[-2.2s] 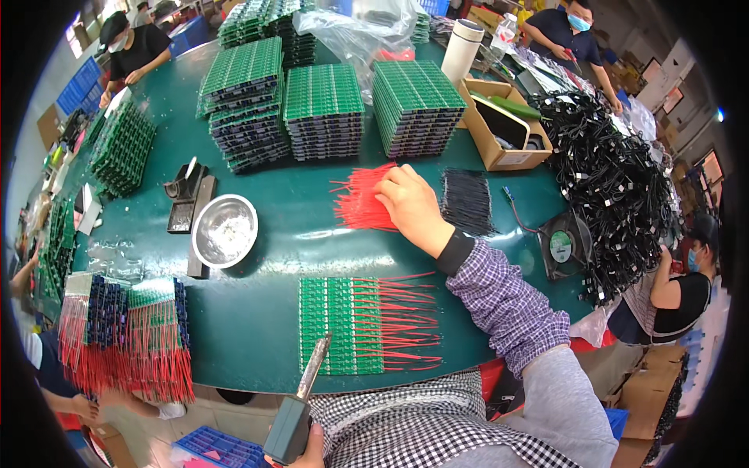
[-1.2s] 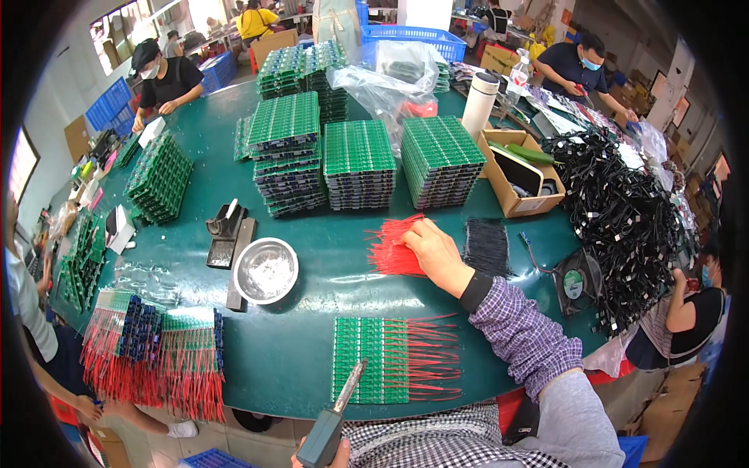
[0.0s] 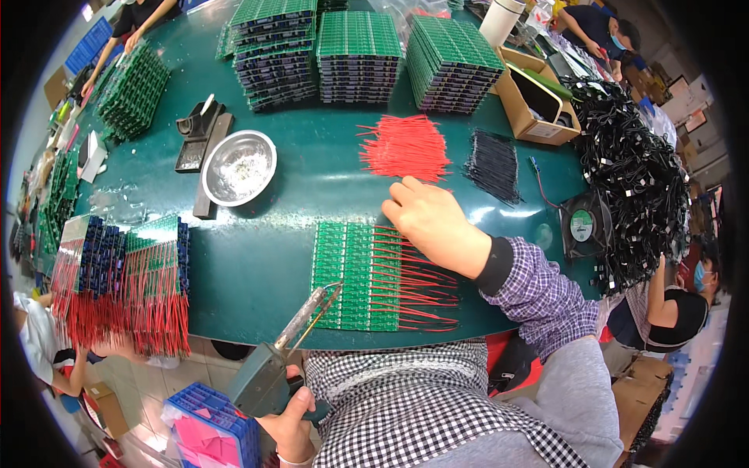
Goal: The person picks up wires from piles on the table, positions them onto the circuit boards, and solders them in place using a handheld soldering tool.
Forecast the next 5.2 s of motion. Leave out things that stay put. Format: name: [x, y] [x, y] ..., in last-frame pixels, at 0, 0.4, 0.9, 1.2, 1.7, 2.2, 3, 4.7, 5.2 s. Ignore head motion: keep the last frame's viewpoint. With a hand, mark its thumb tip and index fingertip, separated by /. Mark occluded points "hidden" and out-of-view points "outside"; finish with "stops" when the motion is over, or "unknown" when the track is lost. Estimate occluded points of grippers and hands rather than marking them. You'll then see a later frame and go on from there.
dark green soldering gun: [268, 367] [273, 365] [273, 364] [273, 370] [290, 396] [311, 402] [316, 402] [316, 404] [298, 407]
red wire: hidden hidden hidden [393, 181] [373, 317] [373, 320] hidden hidden [372, 323]
left hand: [305, 392]/[266, 362] [311, 389]/[272, 358] [312, 388]/[271, 360] [313, 393]/[275, 363] [318, 412]/[289, 393] [326, 415]/[314, 407] [328, 414]/[319, 406] [329, 417]/[319, 410] [321, 419]/[303, 411]
right hand: [405, 221]/[400, 215] [407, 179]/[404, 175] [406, 172]/[402, 169] [410, 192]/[401, 186] [391, 325]/[380, 316] [393, 332]/[381, 320] unknown

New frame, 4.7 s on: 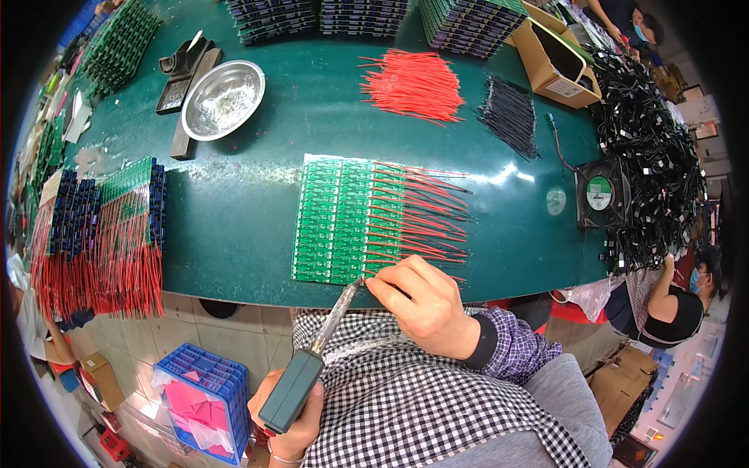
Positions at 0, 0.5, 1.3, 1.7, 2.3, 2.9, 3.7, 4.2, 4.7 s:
dark green soldering gun: [301, 371] [282, 374] [243, 327] [249, 305] [246, 306] [241, 306] [289, 281] [297, 276] [285, 292]
small bunch of black wires: hidden hidden hidden hidden [492, 105] [459, 131] [397, 181] stops
left hand: [315, 387]/[304, 378] [306, 388]/[287, 378] [296, 302]/[277, 281] [297, 295]/[277, 274] [282, 316]/[262, 295] [285, 325]/[254, 297] [304, 306]/[279, 283] [312, 301]/[290, 288] [298, 312]/[274, 295]

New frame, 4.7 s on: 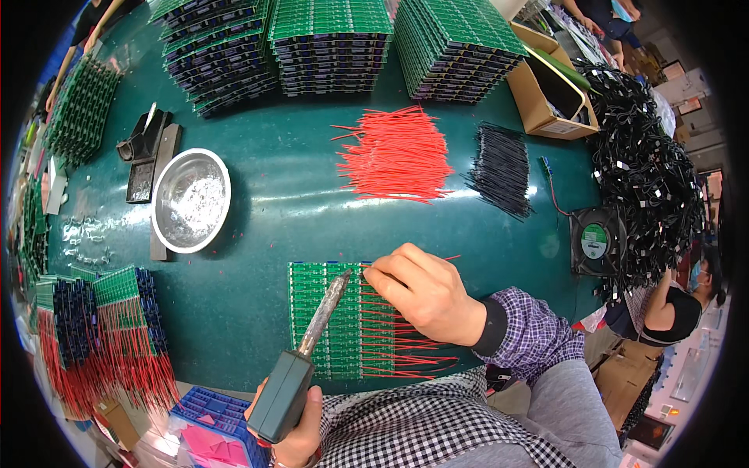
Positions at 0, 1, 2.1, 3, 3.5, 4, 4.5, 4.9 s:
dark green soldering gun: [290, 374] [300, 371] [294, 381] [296, 385] [294, 384] [299, 385] [296, 391] [293, 390]
small bunch of black wires: [386, 275] [389, 286] [392, 296] [392, 295] [394, 304] stops
left hand: [306, 391]/[281, 378] [314, 391]/[293, 381] [310, 399]/[282, 384] [315, 399]/[295, 389] [310, 402]/[281, 387] [319, 402]/[296, 387] [317, 404]/[296, 393] [310, 406]/[286, 392]
right hand: [386, 292]/[374, 272] [387, 300]/[375, 280] [387, 309]/[375, 290] [387, 308]/[374, 288] [384, 313]/[378, 298] stops

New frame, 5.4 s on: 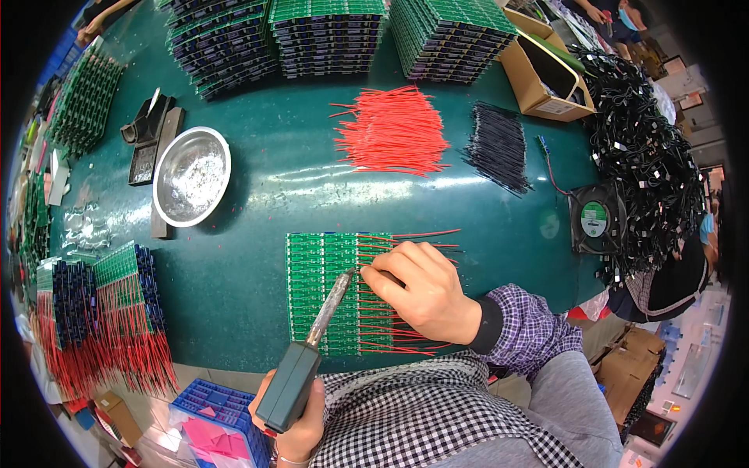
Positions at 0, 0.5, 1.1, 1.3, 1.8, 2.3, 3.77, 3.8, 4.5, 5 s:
dark green soldering gun: [298, 364] [272, 375] [234, 373] [281, 375] [298, 370] [289, 378] [186, 324] [186, 322] [215, 350] [260, 375]
small bunch of black wires: hidden hidden hidden hidden hidden hidden [478, 153] [480, 153] [435, 224] [392, 287]
left hand: [315, 383]/[301, 373] [290, 387]/[261, 375] [261, 385]/[219, 367] [295, 394]/[265, 376] [316, 392]/[293, 374] [313, 394]/[293, 382] [225, 337]/[192, 331] [225, 337]/[192, 331] [247, 370]/[216, 350] [300, 397]/[260, 368]
right hand: [384, 290]/[372, 271] [382, 288]/[372, 271] [384, 294]/[374, 277] [384, 296]/[371, 277] [383, 296]/[371, 278] [381, 295]/[372, 279] [488, 165]/[488, 154] [485, 167]/[486, 156] [453, 201]/[453, 194] [388, 301]/[375, 290]

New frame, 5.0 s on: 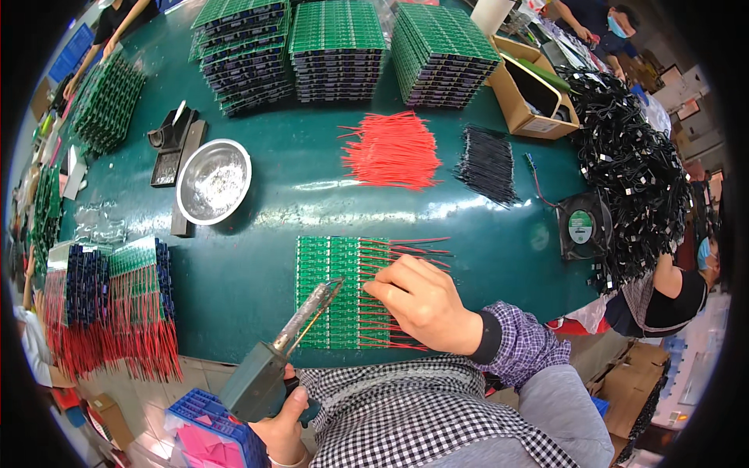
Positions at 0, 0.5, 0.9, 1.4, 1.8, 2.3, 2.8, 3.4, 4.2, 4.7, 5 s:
dark green soldering gun: [263, 367] [294, 370] [304, 368] [301, 373] [299, 375] [307, 369] [299, 377] [296, 379] [304, 374] [299, 382] [299, 380]
left hand: [300, 390]/[264, 362] [315, 391]/[292, 373] [318, 387]/[305, 378] [317, 391]/[305, 382] [314, 393]/[302, 382] [318, 389]/[308, 380] [315, 393]/[303, 385] stops

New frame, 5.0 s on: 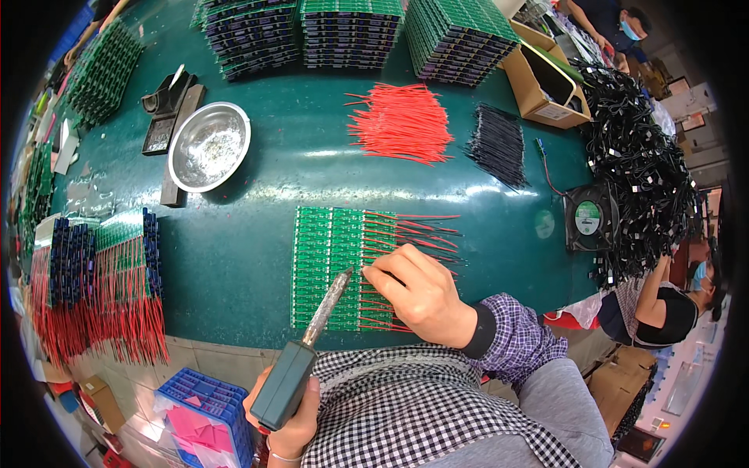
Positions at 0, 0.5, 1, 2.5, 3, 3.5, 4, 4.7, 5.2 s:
dark green soldering gun: [293, 364] [294, 366] [299, 365] [299, 372] [290, 377] [294, 377] [301, 378] [287, 382] [140, 243]
small bunch of black wires: [391, 276] [393, 284] hidden [393, 291] [392, 291] [392, 297] [391, 298] [388, 297] hidden
left hand: [309, 381]/[297, 371] [309, 384]/[297, 375] [312, 384]/[301, 377] [311, 391]/[299, 382] [308, 393]/[297, 386] [310, 394]/[298, 387] [315, 396]/[305, 389] [306, 395]/[293, 389] [168, 274]/[148, 265]

